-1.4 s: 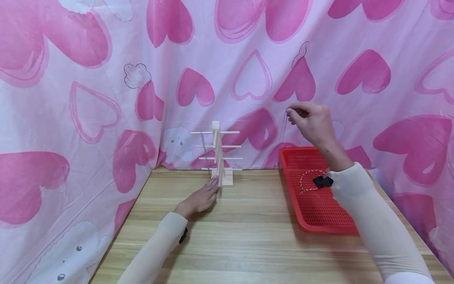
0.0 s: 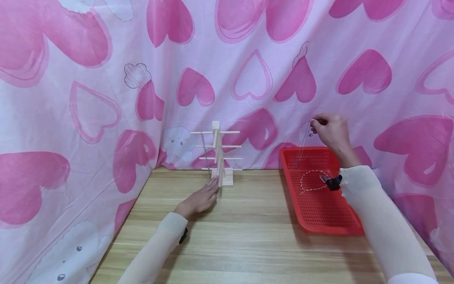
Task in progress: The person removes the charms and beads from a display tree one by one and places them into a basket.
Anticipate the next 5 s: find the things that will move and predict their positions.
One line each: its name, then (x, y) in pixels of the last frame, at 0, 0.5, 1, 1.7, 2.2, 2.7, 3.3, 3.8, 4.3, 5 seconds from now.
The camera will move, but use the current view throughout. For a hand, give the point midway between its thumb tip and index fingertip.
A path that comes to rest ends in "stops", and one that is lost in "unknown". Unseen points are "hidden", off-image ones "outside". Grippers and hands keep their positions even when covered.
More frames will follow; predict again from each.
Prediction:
thin silver chain necklace with charm: (302, 149) (296, 161) (294, 168) (293, 171) stops
right hand: (314, 119) (305, 134) (305, 147) (300, 158) (298, 162) (296, 160) (273, 152) (242, 163) (227, 178) (225, 188)

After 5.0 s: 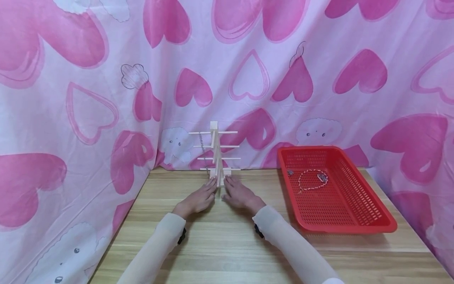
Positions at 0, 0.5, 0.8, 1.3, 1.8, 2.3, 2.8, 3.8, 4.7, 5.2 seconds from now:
dark metal chain necklace with small pendant: (203, 151) (203, 151) (203, 151) (203, 151) (203, 152) (203, 152) (202, 151) (197, 154) (192, 155) (192, 155)

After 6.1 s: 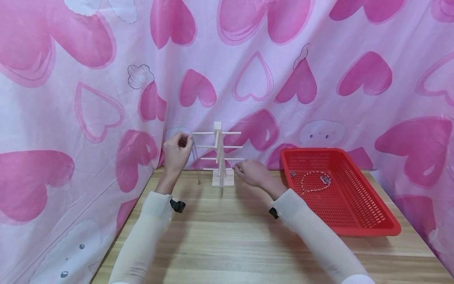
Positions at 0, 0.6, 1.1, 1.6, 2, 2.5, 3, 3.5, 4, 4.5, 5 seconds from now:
dark metal chain necklace with small pendant: (196, 159) (203, 162) (216, 166) (235, 165) (251, 164) (264, 162) (274, 157) (289, 153) (303, 157) (318, 163) (328, 176)
left hand: (190, 138) (198, 137) (212, 139) (236, 138) (254, 135) (270, 132) (282, 126) (300, 120) (318, 123) (336, 132) (348, 146)
right hand: (235, 173) (256, 158) (284, 154) (314, 160) (341, 164) (360, 176) (359, 182) stops

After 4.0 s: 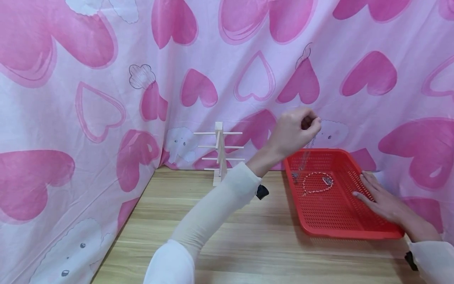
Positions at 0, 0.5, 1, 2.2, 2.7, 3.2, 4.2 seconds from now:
dark metal chain necklace with small pendant: (304, 159) (320, 164) (330, 177) (329, 204) (326, 210) (326, 212) (323, 212)
left hand: (320, 123) (339, 133) (351, 147) (350, 185) (344, 194) (339, 202) (332, 206)

